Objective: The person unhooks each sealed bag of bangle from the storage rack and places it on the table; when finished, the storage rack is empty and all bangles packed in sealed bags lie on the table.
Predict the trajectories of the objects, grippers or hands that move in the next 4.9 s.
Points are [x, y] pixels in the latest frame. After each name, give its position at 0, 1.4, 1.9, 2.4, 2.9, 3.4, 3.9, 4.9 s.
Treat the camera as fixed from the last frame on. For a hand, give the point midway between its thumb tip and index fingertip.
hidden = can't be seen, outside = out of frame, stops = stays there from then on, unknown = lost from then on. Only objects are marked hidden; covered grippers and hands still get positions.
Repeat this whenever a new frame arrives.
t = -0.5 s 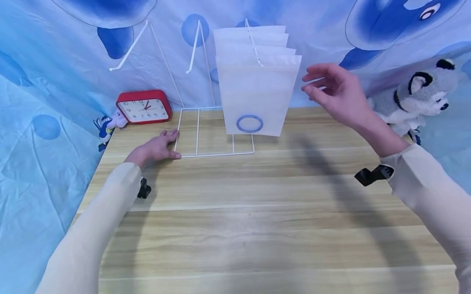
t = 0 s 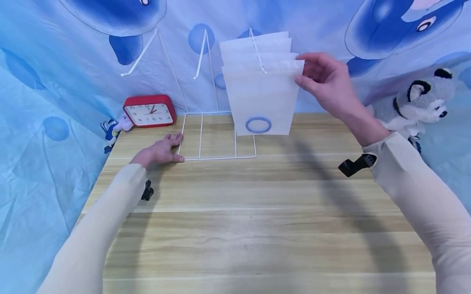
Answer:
sealed bag with blue bangle: [263, 100] [265, 110] [277, 120] [317, 129] [359, 136] [396, 142] [428, 161] [389, 170]
right hand: [293, 67] [277, 70] [292, 78] [339, 92] [385, 100] [421, 112] [447, 129] [402, 131]

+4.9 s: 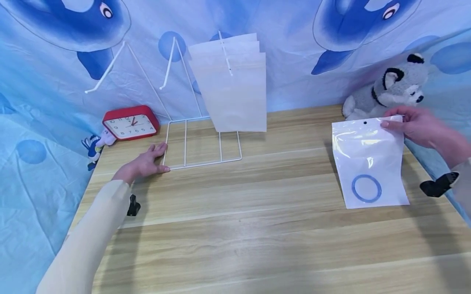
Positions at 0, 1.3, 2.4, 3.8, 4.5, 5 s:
sealed bag with blue bangle: [369, 162] [382, 176] [379, 177] [354, 191] stops
right hand: [380, 121] [389, 134] [393, 137] [260, 61] [243, 57] [236, 57]

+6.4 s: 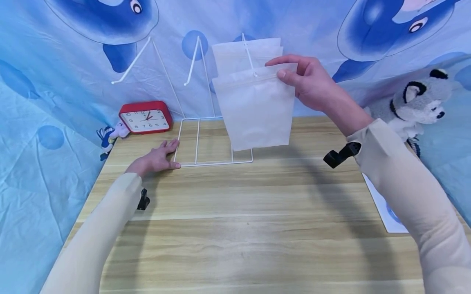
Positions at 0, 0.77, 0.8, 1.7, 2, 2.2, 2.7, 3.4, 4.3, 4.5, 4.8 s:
sealed bag with white bangle: [257, 109] [287, 121] [289, 121] [337, 133] [347, 135] [346, 132] [329, 128] [328, 137] [327, 143] stops
right hand: [268, 66] [303, 78] [306, 80] [359, 98] [368, 100] [367, 96] [348, 87] [341, 101] [339, 107] [340, 109] [341, 112]

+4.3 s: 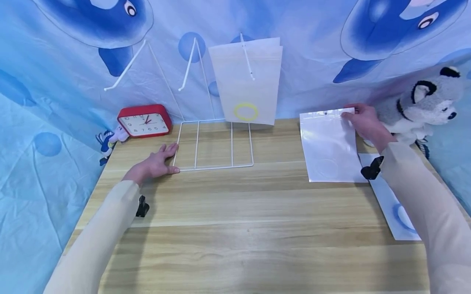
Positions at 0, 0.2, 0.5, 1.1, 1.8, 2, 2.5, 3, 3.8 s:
right hand: [342, 108] [344, 110] [345, 113] [341, 113] [342, 112] [339, 106] [318, 96] [281, 58] unknown

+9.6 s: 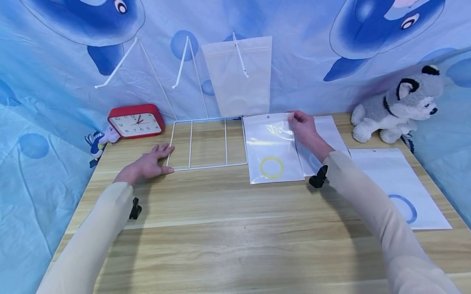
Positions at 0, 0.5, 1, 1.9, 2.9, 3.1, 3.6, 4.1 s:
right hand: [284, 115] [283, 116] [286, 116] [285, 116] [290, 96] [286, 84] [272, 50] unknown

